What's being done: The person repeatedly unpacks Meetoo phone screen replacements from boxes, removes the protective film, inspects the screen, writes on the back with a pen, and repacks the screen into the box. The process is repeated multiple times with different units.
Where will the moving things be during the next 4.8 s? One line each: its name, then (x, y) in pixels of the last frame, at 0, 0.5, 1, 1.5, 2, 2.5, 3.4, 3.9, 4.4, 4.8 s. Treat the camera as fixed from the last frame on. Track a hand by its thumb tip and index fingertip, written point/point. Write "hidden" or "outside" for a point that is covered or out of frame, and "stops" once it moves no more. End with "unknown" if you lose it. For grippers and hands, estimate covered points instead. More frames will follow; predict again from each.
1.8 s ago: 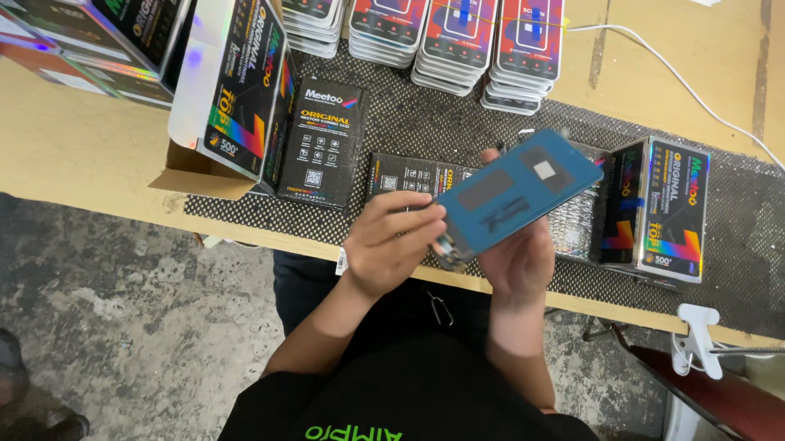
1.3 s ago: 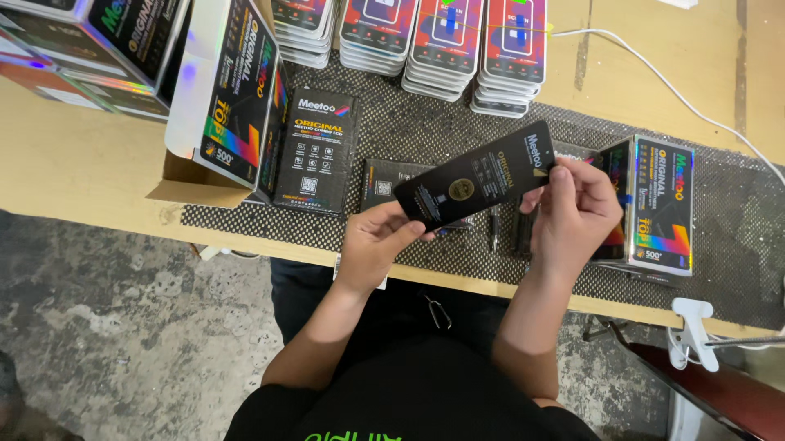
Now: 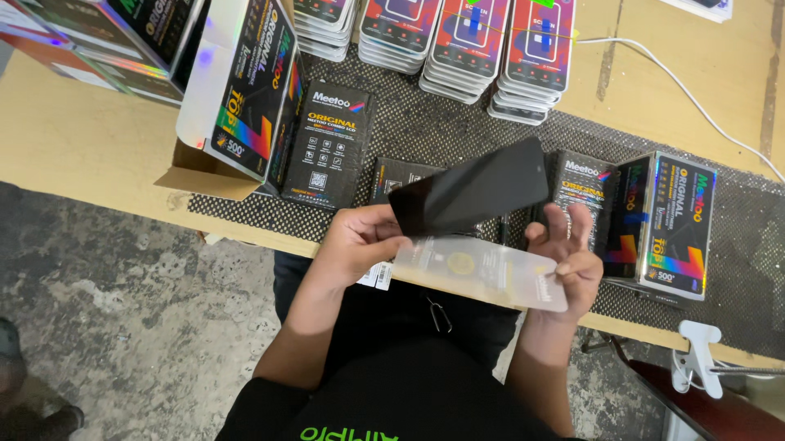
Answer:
phone screen with blue back: (470, 189) (470, 213) (471, 215) (467, 216) (464, 208) (458, 208) (460, 221) (463, 226) (472, 239) (472, 238)
clear printed protective film: (481, 273) (461, 275) (450, 284) (461, 271) (464, 210) (458, 209) (460, 215) (463, 214) (480, 208) (482, 233)
left hand: (415, 255)/(417, 225) (401, 243)/(396, 189) (398, 238)/(391, 186) (397, 238)/(391, 184) (395, 233)/(392, 182) (388, 233)/(385, 183) (394, 230)/(415, 190) (395, 198)/(408, 193) (409, 212)/(424, 203) (409, 214)/(424, 211)
right hand: (564, 281)/(557, 279) (536, 295)/(534, 291) (531, 311)/(526, 304) (535, 293)/(532, 286) (542, 256)/(538, 250) (527, 243)/(532, 232) (536, 248)/(534, 241) (550, 223)/(549, 223) (577, 201)/(576, 203) (586, 261)/(581, 262)

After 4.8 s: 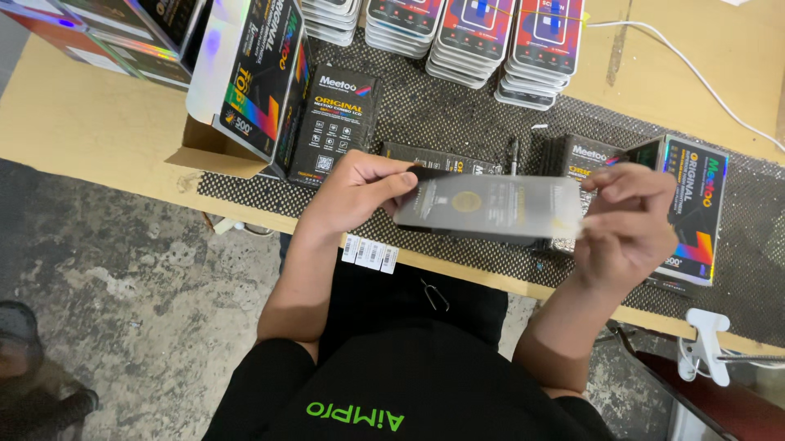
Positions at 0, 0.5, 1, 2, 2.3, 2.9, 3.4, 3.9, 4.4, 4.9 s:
phone screen with blue back: (478, 211) (456, 93) (485, 98) (461, 111) (488, 124) (500, 145) (494, 144) (488, 150) (460, 165) (455, 166)
clear printed protective film: (488, 205) (456, 93) (485, 98) (461, 111) (488, 124) (500, 145) (494, 144) (488, 150) (460, 165) (455, 166)
left hand: (415, 185)/(430, 184) (379, 147)/(384, 125) (427, 182)/(419, 162) (438, 191)/(419, 169) (460, 204)/(438, 185) (463, 216)/(442, 195) (459, 216)/(440, 194) (456, 216)/(440, 176) (452, 176)/(455, 167) (429, 174)/(453, 180)
right hand: (593, 230)/(589, 233) (584, 221)/(579, 229) (428, 256)/(434, 173) (490, 195)/(498, 186) (467, 187)/(474, 186) (477, 191)/(477, 189) (521, 186)/(477, 180) (459, 227)/(460, 217) (441, 235)/(440, 231) (446, 238)/(444, 238)

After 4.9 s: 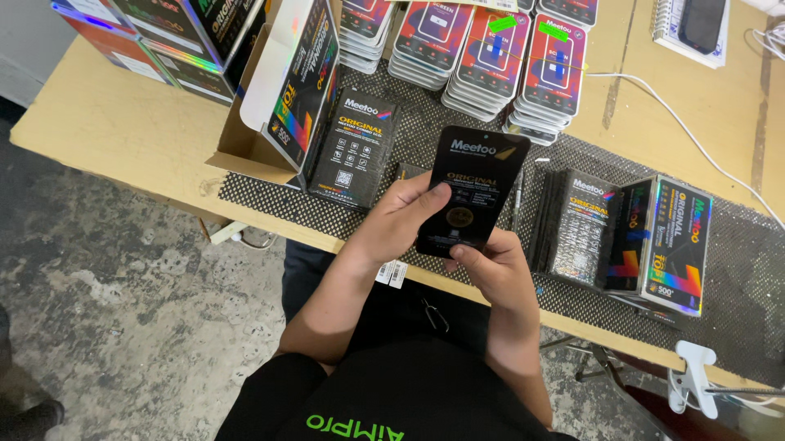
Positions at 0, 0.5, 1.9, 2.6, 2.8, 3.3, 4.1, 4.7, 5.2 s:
phone screen with blue back: (471, 192) (490, 190) (439, 149) (376, 138) (394, 147) (445, 163) (458, 166) (445, 174) (461, 191)
clear printed protective film: (471, 192) (489, 190) hidden hidden hidden hidden hidden hidden hidden
white barcode sticker: (399, 274) (399, 274) (399, 274) (403, 271) (451, 259) (445, 201) (442, 204) (434, 210) (447, 200)
left hand: (450, 197)/(472, 204) (441, 184)/(481, 164) (421, 174)/(454, 153) (342, 172)/(395, 138) (366, 177)/(416, 151) (421, 216)/(463, 176) (437, 221)/(470, 170) (435, 225)/(465, 180) (422, 216)/(457, 196)
right hand: (455, 260)/(454, 259) (472, 256)/(469, 245) (437, 259)/(447, 234) (422, 314)/(409, 290) (464, 303)/(447, 287) (451, 207)/(471, 208) (450, 202)/(469, 208) (437, 208)/(465, 216) (456, 194)/(524, 196)

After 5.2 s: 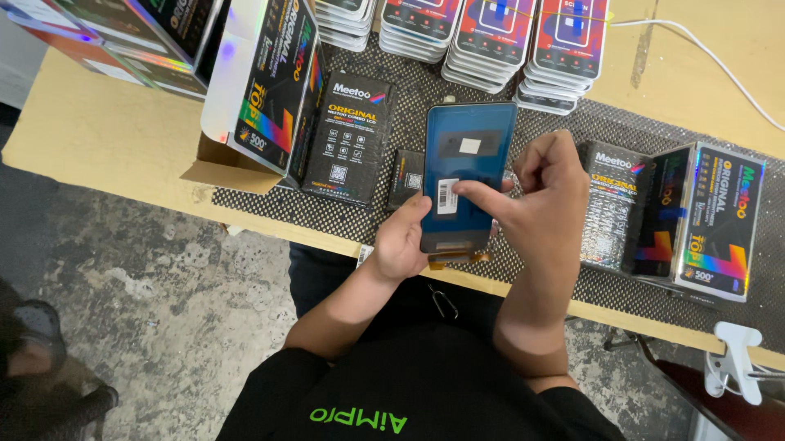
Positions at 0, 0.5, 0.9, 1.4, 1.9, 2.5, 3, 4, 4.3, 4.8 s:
phone screen with blue back: (466, 179) (432, 159) (463, 194) (454, 183) (442, 182) stops
white barcode sticker: (448, 196) (432, 181) (468, 209) (462, 191) (451, 192) stops
black and clear pen: (534, 162) (534, 162) (534, 162) (534, 162) (544, 156) (591, 185) (491, 185) (532, 169) (527, 175) (527, 178)
left hand: (425, 209)/(462, 185) (437, 204)/(451, 146) (434, 223)/(432, 173) (442, 224)/(412, 166) (454, 265)/(452, 214) (457, 281)/(462, 227) (465, 299)/(465, 250) (449, 273)/(440, 223) stops
right hand: (458, 186)/(535, 185) (469, 256)/(481, 204) (520, 231)/(531, 209) (510, 209)/(521, 186) (528, 224)/(535, 181) (542, 204)/(570, 190) (494, 177)/(461, 182) (470, 189)/(477, 180) (462, 197)/(467, 190) (461, 199)/(469, 194)

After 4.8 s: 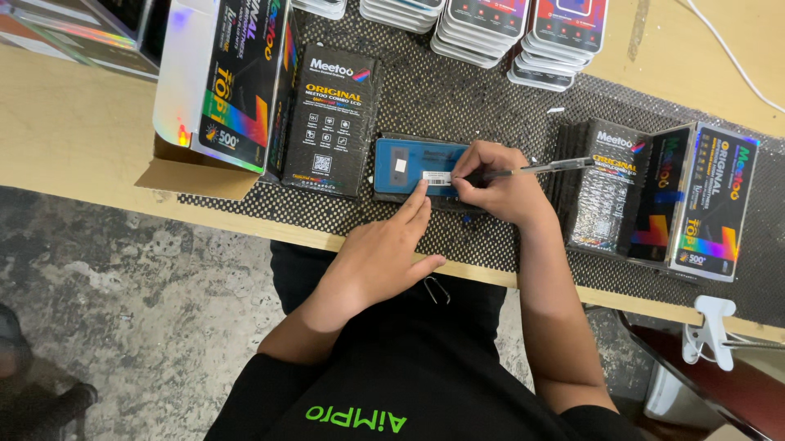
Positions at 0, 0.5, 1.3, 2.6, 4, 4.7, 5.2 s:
phone screen with blue back: (427, 168) (427, 168) (427, 168) (431, 167) (621, 175) (661, 179) (673, 190)
clear printed protective film: hidden hidden hidden hidden (622, 175) (666, 181) (680, 193)
black and clear pen: (524, 170) (521, 172) (523, 175) (547, 145) stops
black Meetoo bubble sleeve: (432, 201) (432, 201) (432, 201) (432, 201) (446, 179) (466, 202) (477, 214)
left hand: (440, 266)/(427, 211) (439, 269)/(428, 213) (439, 273)/(426, 216) (416, 256)/(389, 204) (465, 235)/(453, 170) (477, 251)/(482, 168) (484, 247)/(482, 174)
right hand: (450, 189)/(459, 183) (450, 190)/(460, 184) (449, 187)/(464, 182) (511, 185)/(500, 158) (547, 201)/(551, 189) (604, 214)/(624, 180) (618, 245)/(631, 219)

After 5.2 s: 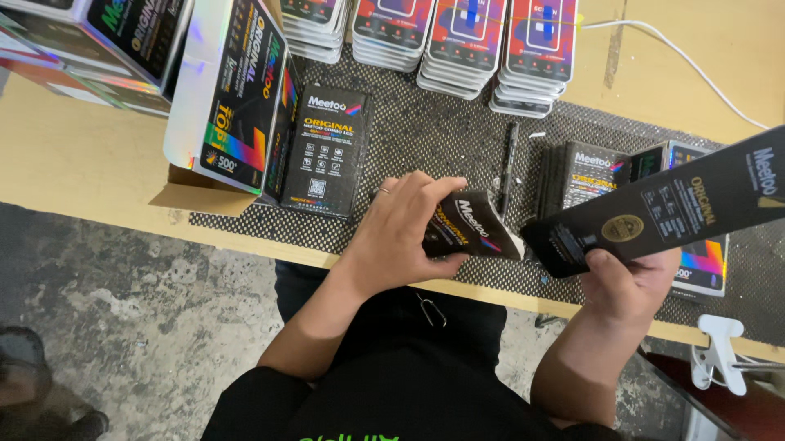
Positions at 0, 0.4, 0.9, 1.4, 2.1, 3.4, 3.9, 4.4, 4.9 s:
phone screen with blue back: (656, 205) (643, 187) (600, 197) (513, 209) hidden hidden hidden hidden hidden
clear printed protective film: (656, 205) (643, 187) (599, 197) hidden hidden hidden hidden hidden hidden
black Meetoo bubble sleeve: (456, 225) (458, 225) (461, 211) (472, 213) (582, 192) (593, 210) stops
black Meetoo bubble sleeve: (325, 152) (325, 152) (325, 152) (325, 152) (325, 152) (370, 150) (385, 174) (463, 247) (467, 251)
left hand: (469, 258)/(460, 190) (470, 261)/(474, 189) (489, 253)/(466, 162) (490, 259)/(454, 163) (539, 266)/(533, 190) (397, 204)/(383, 183) (397, 223)/(376, 154) (429, 275)/(460, 237) (436, 278)/(469, 231)
right hand: (602, 257)/(614, 232) (575, 239)/(579, 229) (548, 233)/(536, 205) (530, 245)/(518, 186) (569, 281)/(603, 243) (498, 275)/(483, 268) (494, 271)/(478, 267) (526, 261)/(517, 266) (532, 277)/(526, 293)

